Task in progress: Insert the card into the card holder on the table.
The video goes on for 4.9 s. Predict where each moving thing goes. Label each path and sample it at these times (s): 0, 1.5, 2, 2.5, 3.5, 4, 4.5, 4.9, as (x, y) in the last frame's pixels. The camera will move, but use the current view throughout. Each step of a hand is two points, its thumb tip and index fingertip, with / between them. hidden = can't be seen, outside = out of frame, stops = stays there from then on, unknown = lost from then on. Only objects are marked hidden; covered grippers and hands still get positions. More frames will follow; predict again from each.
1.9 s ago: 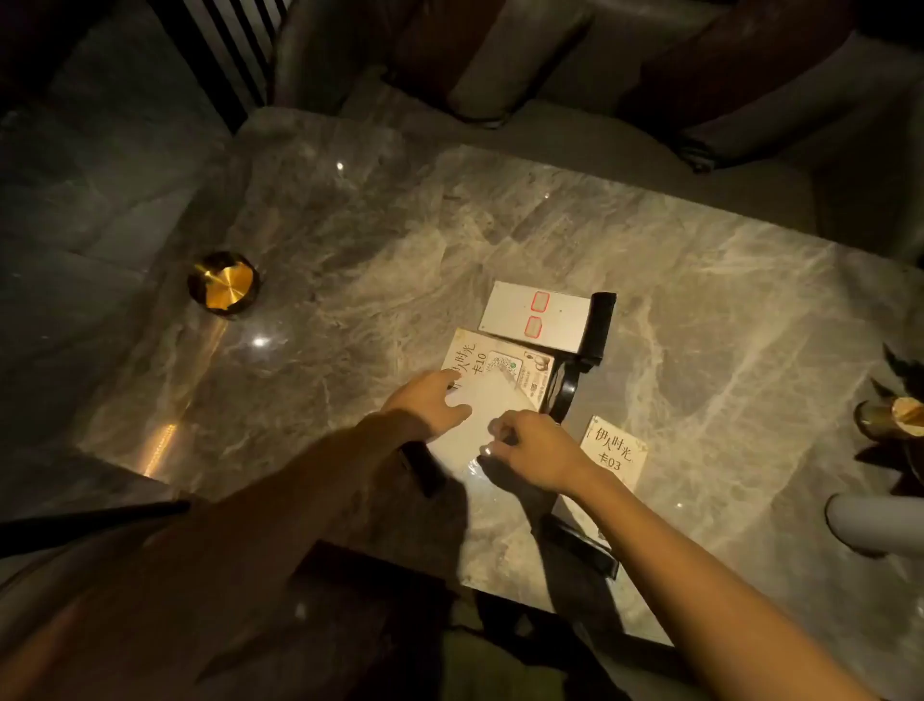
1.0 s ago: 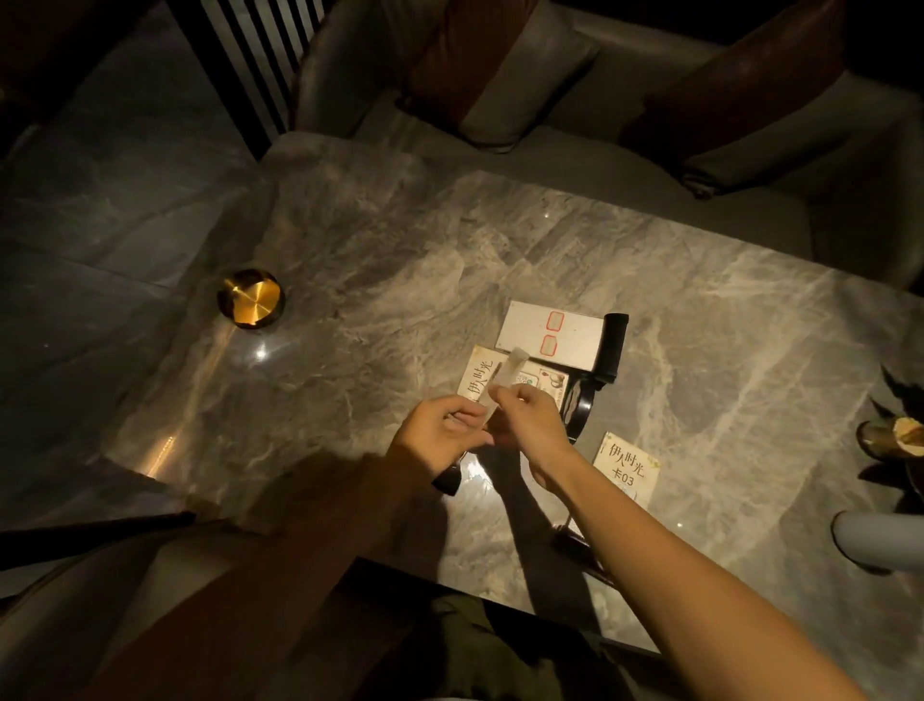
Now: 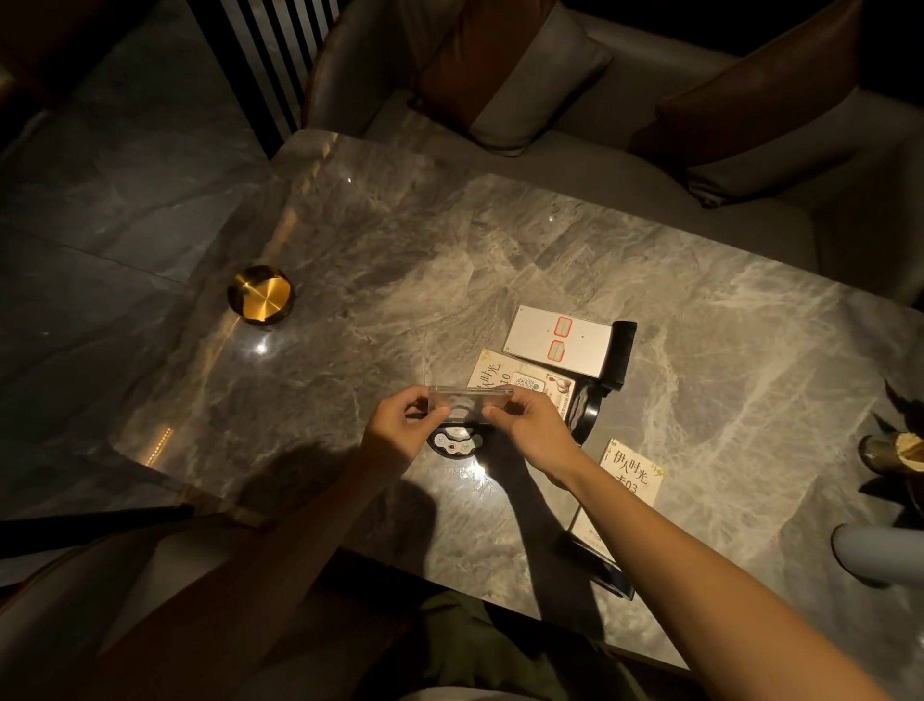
acrylic card holder 09 with black base: (569, 344) (567, 330) (606, 311) (677, 320) (697, 349) stops
acrylic card holder 03 with black base: (616, 513) (616, 513) (616, 513) (616, 513) (616, 513) (620, 511) (671, 469) (722, 430)
right hand: (488, 411)/(477, 403) (596, 367)/(596, 337) (653, 343)/(641, 325) (684, 350)/(679, 332) (683, 439)/(697, 420) (645, 523)/(659, 514) (703, 471)/(699, 468) (752, 441)/(756, 442)

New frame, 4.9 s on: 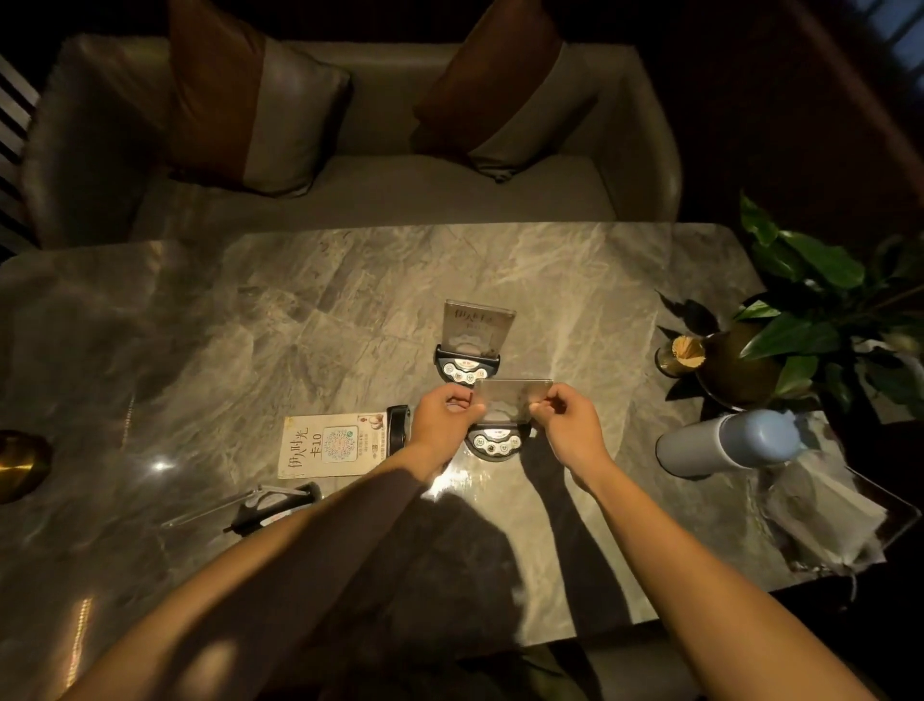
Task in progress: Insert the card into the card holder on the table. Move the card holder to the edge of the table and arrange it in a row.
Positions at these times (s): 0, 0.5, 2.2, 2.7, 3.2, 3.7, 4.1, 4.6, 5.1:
acrylic card holder 10 with black base: (342, 442) (342, 442) (349, 430) (337, 365) stops
left hand: (480, 413)/(476, 406) (495, 417)/(482, 419) (297, 411)/(288, 396) (301, 351)/(295, 348) (310, 350)/(307, 341) (279, 397)/(279, 386) (300, 420)/(298, 402) (456, 427)/(447, 391) (496, 414)/(491, 412)
right hand: (537, 411)/(537, 412) (527, 432)/(531, 429) (357, 415)/(351, 407) (356, 360)/(359, 352) (375, 358)/(366, 352) (355, 415)/(360, 402) (338, 460)/(340, 454) (489, 454)/(496, 452) (533, 420)/(529, 412)

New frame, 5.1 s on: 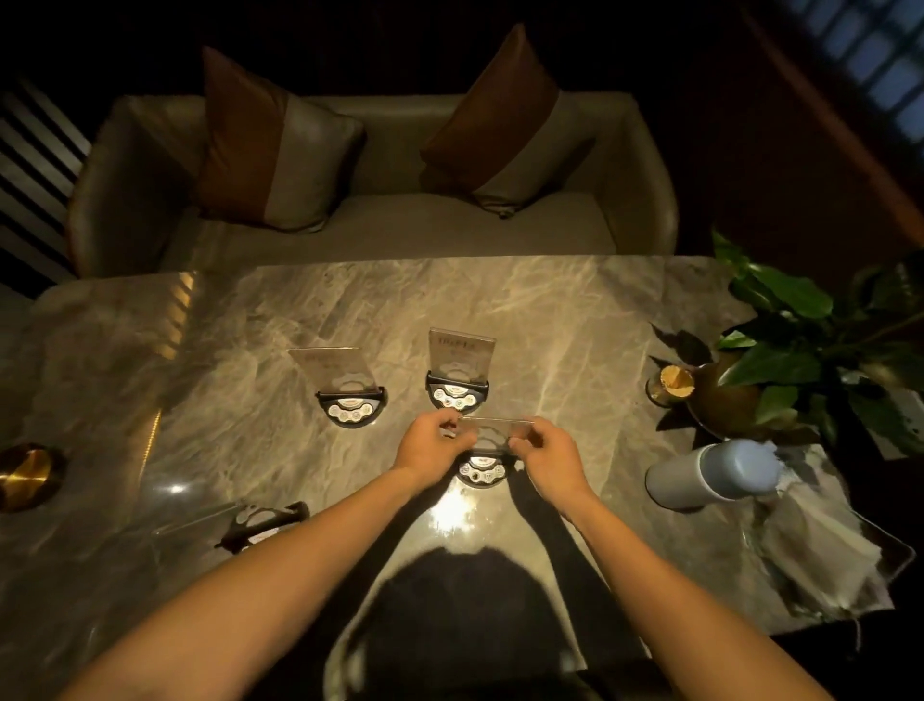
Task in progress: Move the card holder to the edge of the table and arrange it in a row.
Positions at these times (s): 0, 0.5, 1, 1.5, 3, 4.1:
acrylic card holder 03 with black base: (488, 448) (534, 389) (616, 268) (707, 201) (709, 250) (718, 239)
left hand: (478, 436)/(473, 434) (515, 368)/(512, 364) (601, 229)/(602, 225) (698, 171)/(692, 171) (707, 230)/(699, 227) (553, 233)/(519, 208)
right hand: (516, 443)/(512, 435) (566, 375)/(560, 374) (658, 234)/(656, 240) (749, 176)/(741, 171) (751, 229)/(742, 224) (580, 234)/(585, 191)

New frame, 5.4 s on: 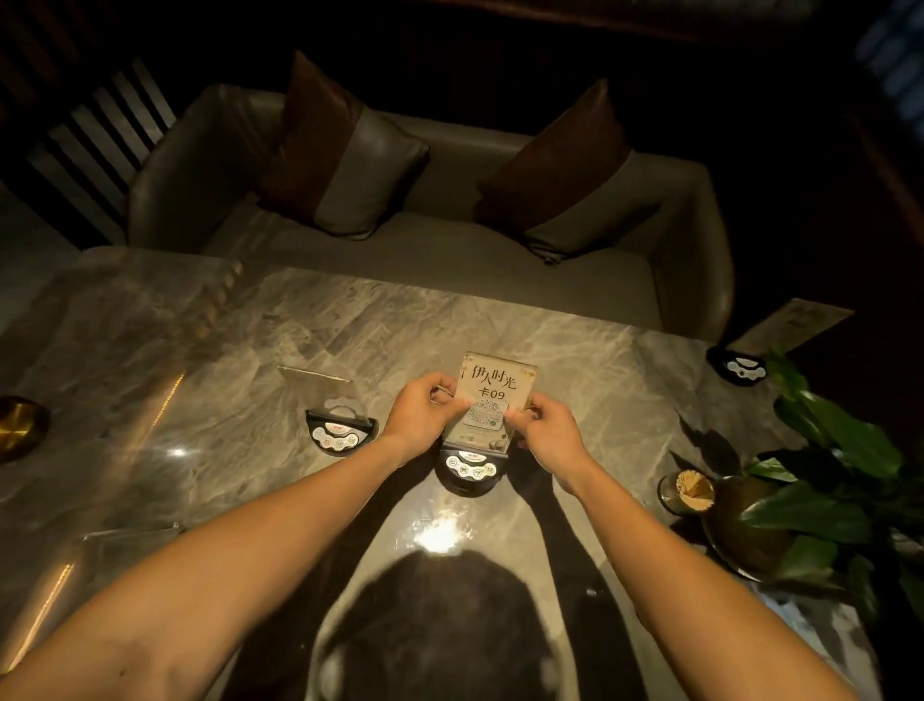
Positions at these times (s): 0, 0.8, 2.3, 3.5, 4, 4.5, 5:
acrylic card holder 09 with black base: (484, 416) (695, 299) (713, 320) (698, 326) stops
acrylic card holder 10 with black base: (329, 411) (329, 411) (329, 411) (329, 411) (337, 396) (467, 344) (589, 305)
left hand: (470, 400)/(465, 393) (679, 290)/(679, 284) (694, 305)/(661, 295) (308, 405)/(290, 343) (326, 391)/(320, 386) (453, 326)/(453, 324) (586, 279)/(586, 272)
right hand: (516, 413)/(506, 401) (727, 294)/(720, 280) (728, 316)/(725, 320) (328, 408)/(378, 339) (359, 393)/(354, 381) (494, 332)/(489, 322) (628, 282)/(625, 274)

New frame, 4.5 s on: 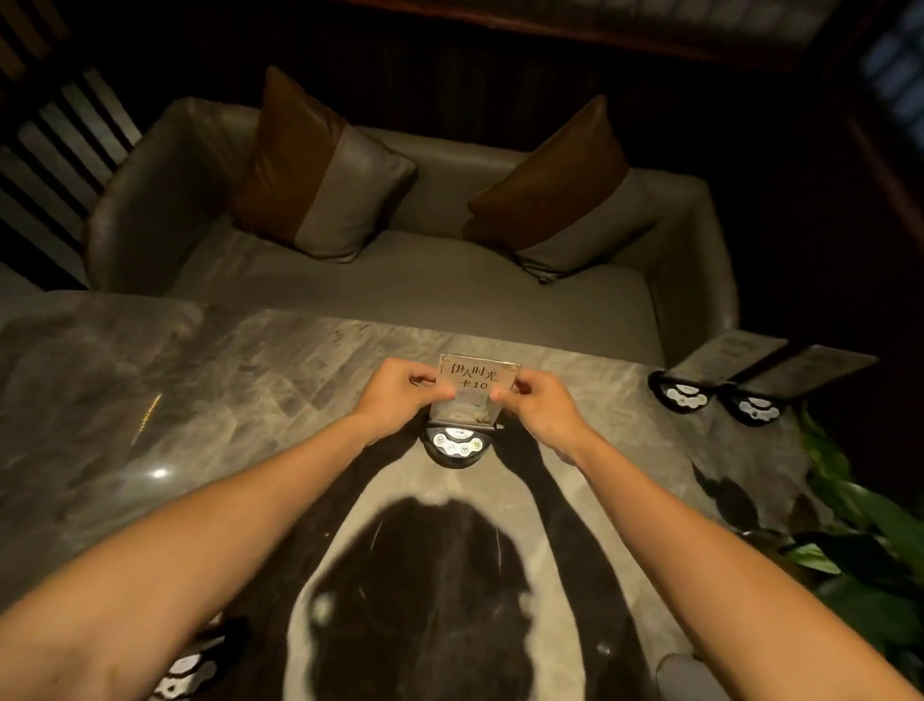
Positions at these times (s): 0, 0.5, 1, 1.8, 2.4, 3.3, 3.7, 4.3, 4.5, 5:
acrylic card holder 02 with black base: (191, 665) (191, 665) (191, 665) (191, 665) (191, 665) (191, 665) (175, 645) (307, 549) (388, 486) (544, 368)
acrylic card holder 10 with black base: (468, 406) (607, 349) (640, 343) (643, 359) (635, 357) stops
left hand: (452, 394)/(452, 390) (595, 334)/(595, 326) (625, 332)/(630, 326) (632, 346)/(624, 330) (566, 366)/(505, 276) outside/(44, 605) (112, 691)/(107, 674) (271, 552)/(272, 534) (368, 482)/(369, 471) (531, 355)/(533, 354)
right hand: (498, 399)/(492, 386) (641, 337)/(637, 327) (680, 323)/(680, 324) (686, 338)/(683, 319) (561, 384)/(588, 297) outside/(197, 560) (160, 679)/(156, 673) (328, 535)/(319, 514) (422, 473)/(415, 447) (578, 354)/(579, 352)

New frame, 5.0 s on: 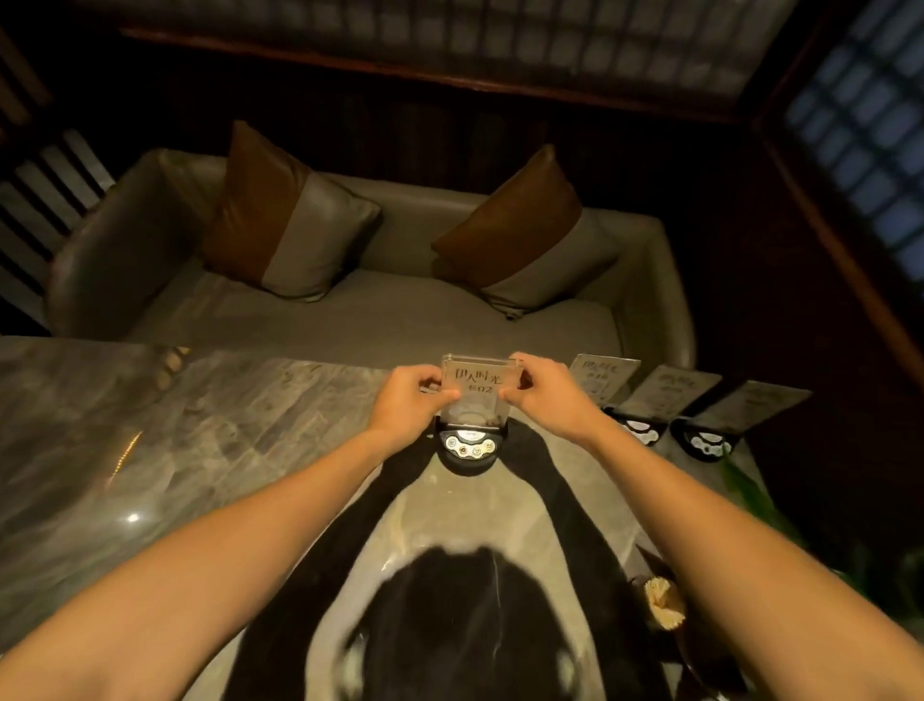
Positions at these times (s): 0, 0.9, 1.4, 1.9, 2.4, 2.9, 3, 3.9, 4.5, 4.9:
acrylic card holder 02 with black base: (475, 408) (514, 378) (521, 366) stops
acrylic card holder 09 with black base: (658, 402) (658, 402) (658, 402) (658, 402) (670, 404) (681, 405) stops
acrylic card holder 03 with black base: (736, 416) (736, 416) (736, 416) (736, 416) (736, 417) (744, 413) (750, 414) (768, 410) (781, 408) (805, 398)
left hand: (460, 395)/(458, 394) (498, 371)/(494, 370) (530, 357)/(524, 328) (702, 371)/(690, 342) (699, 386)/(694, 378) (715, 380)/(712, 374) (716, 381)/(714, 375) (723, 377)/(721, 376) (721, 381)/(722, 370) (700, 387)/(696, 356)
right hand: (503, 394)/(504, 391) (545, 355)/(543, 356) (583, 356)/(590, 332) (748, 368)/(749, 340) (783, 401)/(768, 385) (780, 392)/(766, 387) (784, 394)/(770, 389) (788, 392)/(772, 387) (785, 397)/(770, 383) (770, 377)/(768, 343)

